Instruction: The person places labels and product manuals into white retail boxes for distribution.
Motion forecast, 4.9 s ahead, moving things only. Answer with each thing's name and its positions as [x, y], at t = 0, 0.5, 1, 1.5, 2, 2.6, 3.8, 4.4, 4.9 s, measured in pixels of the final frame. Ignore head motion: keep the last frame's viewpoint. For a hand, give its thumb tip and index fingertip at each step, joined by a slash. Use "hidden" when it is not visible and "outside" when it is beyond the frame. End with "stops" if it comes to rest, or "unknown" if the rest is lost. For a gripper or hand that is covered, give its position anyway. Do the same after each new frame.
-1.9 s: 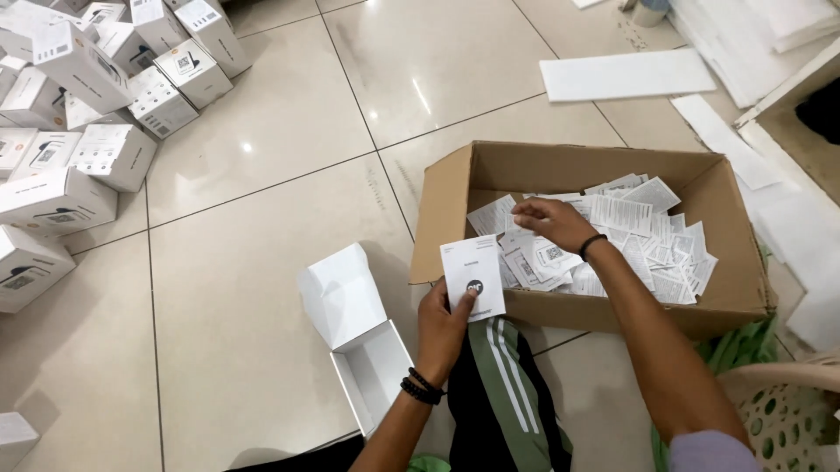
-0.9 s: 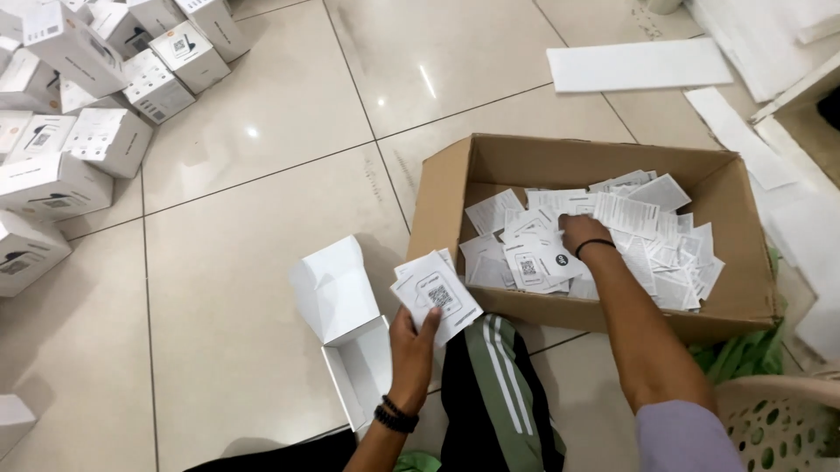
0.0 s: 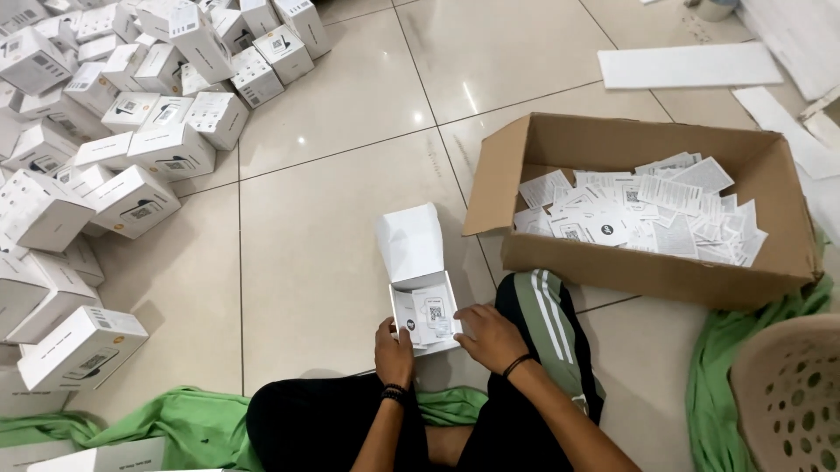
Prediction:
folded white cardboard insert: hidden hidden hidden outside [737, 372] [426, 295] [437, 303] [437, 303] hidden
white cardboard cover with round hole: hidden hidden hidden hidden hidden hidden hidden outside [421, 294]
left hand: [404, 330]/[388, 319] [413, 323]/[403, 317] [539, 330]/[535, 298] [683, 397]/[696, 381] [643, 345]/[646, 314] [402, 278]/[404, 261] outside [263, 459]/[273, 448] [426, 319]/[403, 269]
right hand: [456, 340]/[457, 321] [456, 343]/[457, 312] [671, 341]/[677, 329] outside [719, 401]/[723, 401] [435, 363]/[436, 320] outside outside/[258, 423] [466, 282]/[459, 269]

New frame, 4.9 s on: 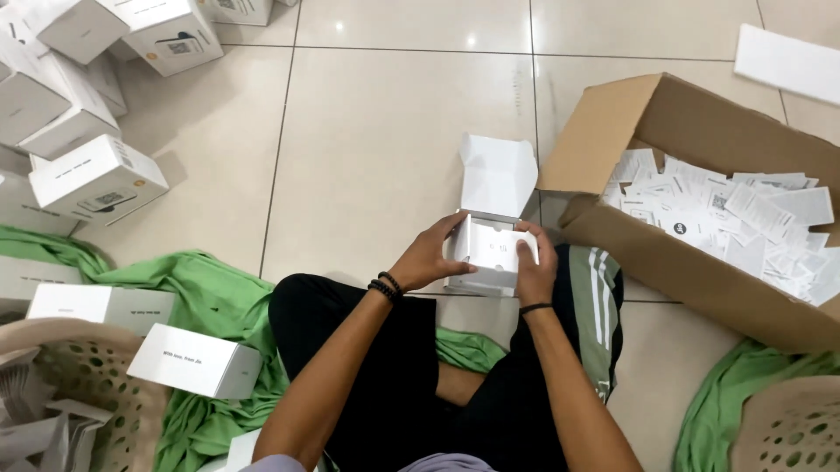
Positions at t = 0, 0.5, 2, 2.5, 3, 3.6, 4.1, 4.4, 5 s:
white retail box: [491, 226] [489, 229] [480, 221] [473, 235] [486, 219] [468, 235] [469, 244] [463, 245] [489, 12]
white cardboard cover with round hole: [493, 250] [485, 251] [487, 233] [487, 233] [487, 233] hidden hidden hidden hidden
left hand: [474, 272]/[461, 212] [454, 275]/[458, 225] [452, 152]/[454, 161] [458, 205]/[456, 201] [446, 167]/[459, 160] [452, 238]/[436, 211] [427, 249]/[430, 232] [443, 257]/[429, 227] [335, 151]/[321, 128]
right hand: [522, 245]/[519, 229] [499, 267]/[510, 237] [548, 168]/[511, 176] [519, 216]/[506, 207] [560, 188]/[534, 169] [491, 250]/[508, 224] [528, 245]/[512, 231] [493, 256]/[497, 231] [419, 178]/[434, 142]

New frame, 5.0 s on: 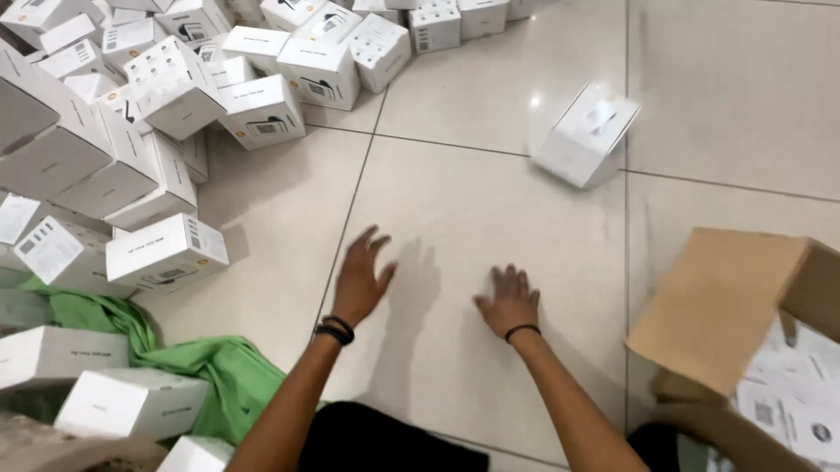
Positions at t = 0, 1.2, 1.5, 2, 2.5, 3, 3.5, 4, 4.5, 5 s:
white retail box: hidden [469, 378] [487, 408] [480, 459] [496, 400] [495, 370] [506, 349] [534, 341] stops
white manual with round logo: hidden hidden hidden hidden hidden hidden [830, 406] outside [610, 387] [572, 396]
QR code label card: hidden hidden hidden hidden hidden hidden [773, 408] [773, 408] [733, 395] [600, 368]
left hand: [394, 265]/[385, 238] [431, 340]/[457, 345] [452, 351]/[466, 360] [526, 471]/[510, 364] outside/[514, 427] [459, 329]/[412, 305] [489, 344]/[481, 343] [617, 386]/[581, 321] [624, 392]/[619, 379] [556, 365]/[568, 360]
right hand: [480, 298]/[502, 260] [496, 469]/[523, 405] [516, 470]/[504, 441] [527, 471]/[528, 404] [543, 413]/[534, 396] [490, 463]/[491, 444] outside outside [742, 404]/[752, 364] [621, 383]/[613, 335]

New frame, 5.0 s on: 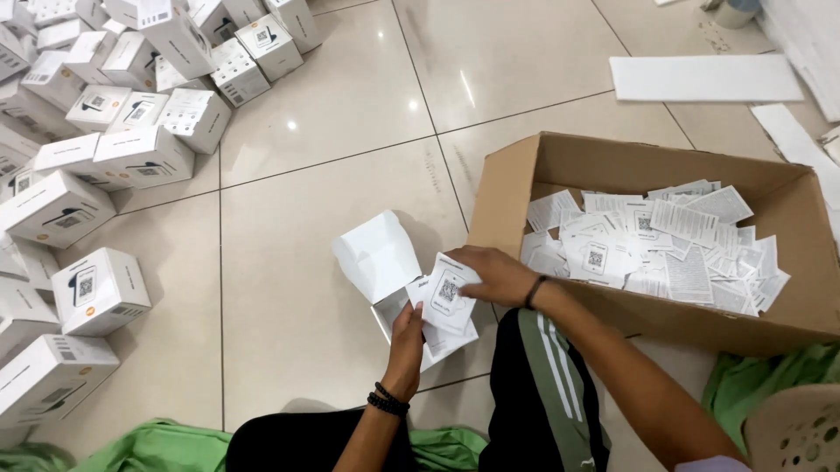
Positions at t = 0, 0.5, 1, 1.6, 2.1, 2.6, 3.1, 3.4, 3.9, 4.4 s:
white retail box: [404, 299] [405, 307] [399, 311] [401, 311] [399, 301] [393, 299] [393, 299] [393, 299] [393, 299] [392, 310]
white manual with round logo: [444, 325] [424, 345] hidden hidden hidden hidden hidden hidden hidden hidden
QR code label card: [449, 292] [411, 325] [421, 330] [421, 330] [421, 330] [421, 330] [421, 330] [421, 330] hidden hidden
folded white cardboard insert: hidden hidden hidden hidden hidden outside outside [547, 383] [417, 313] [403, 334]
left hand: [418, 306]/[431, 299] [395, 339]/[384, 325] [393, 345]/[372, 322] [392, 342]/[371, 320] [431, 352]/[399, 324] outside/[739, 471] [694, 457]/[689, 424] [532, 326]/[532, 286] [407, 314]/[406, 295] [363, 358]/[355, 344]
right hand: [460, 295]/[443, 262] [416, 320]/[401, 303] [578, 187]/[580, 184] [570, 167]/[574, 173] [469, 328]/[469, 314] outside outside [580, 441]/[578, 422] [434, 338]/[422, 333] [418, 350]/[410, 318]

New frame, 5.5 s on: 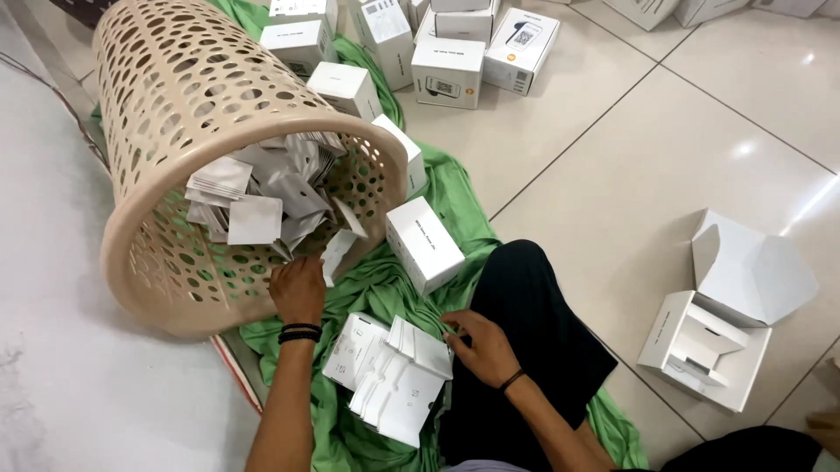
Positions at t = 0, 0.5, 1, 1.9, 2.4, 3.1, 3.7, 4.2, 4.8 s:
white retail box: [715, 321] [715, 321] [715, 321] [715, 321] [715, 321] [715, 321] [728, 315] [723, 305] [702, 312]
white cardboard cover with round hole: hidden hidden hidden [328, 245] [606, 299] [732, 342] [707, 341] [691, 326] [675, 328]
left hand: [319, 262]/[317, 258] [324, 273]/[320, 269] [317, 255]/[315, 254] [325, 284]/[294, 241] [586, 339]/[606, 267] [718, 368]/[770, 289] [677, 358]/[717, 302] [697, 361]/[749, 327] [704, 249]/[670, 242]
right hand: [448, 338]/[445, 321] [455, 332]/[453, 320] [454, 334]/[451, 323] [455, 347]/[454, 331] [622, 310]/[662, 265] [771, 359]/[791, 339] [742, 375]/[775, 350] [714, 371]/[757, 349] [799, 314]/[760, 312]

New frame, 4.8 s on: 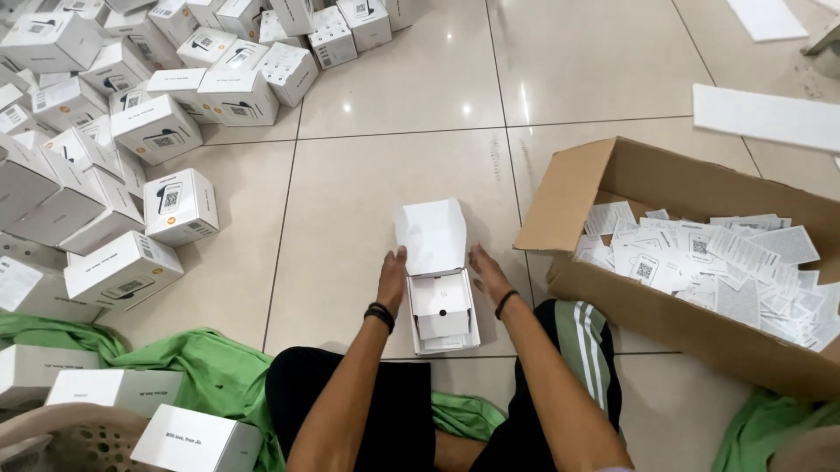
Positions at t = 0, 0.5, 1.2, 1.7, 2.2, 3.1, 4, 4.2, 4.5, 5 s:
white retail box: [438, 286] [449, 309] [449, 314] [444, 339] [442, 205] outside stops
white retail box: [180, 206] [180, 206] [180, 206] [180, 206] [180, 206] [410, 298] [444, 320] [446, 328] [437, 325] [444, 318]
left hand: [402, 247]/[392, 253] [413, 271]/[422, 268] [408, 299]/[409, 278] [435, 377]/[418, 318] [290, 227]/[264, 209] [372, 288]/[365, 276] [385, 314]/[398, 314] [403, 326]/[403, 328] [407, 329]/[397, 327] [418, 334]/[389, 327]
right hand: [476, 241]/[475, 249] [501, 263]/[471, 268] [493, 298]/[488, 277] [488, 371]/[483, 324] [471, 283]/[474, 252] [416, 287]/[429, 278] [474, 295]/[473, 293] [463, 302]/[468, 288] [452, 312]/[450, 290] [467, 294]/[464, 275]

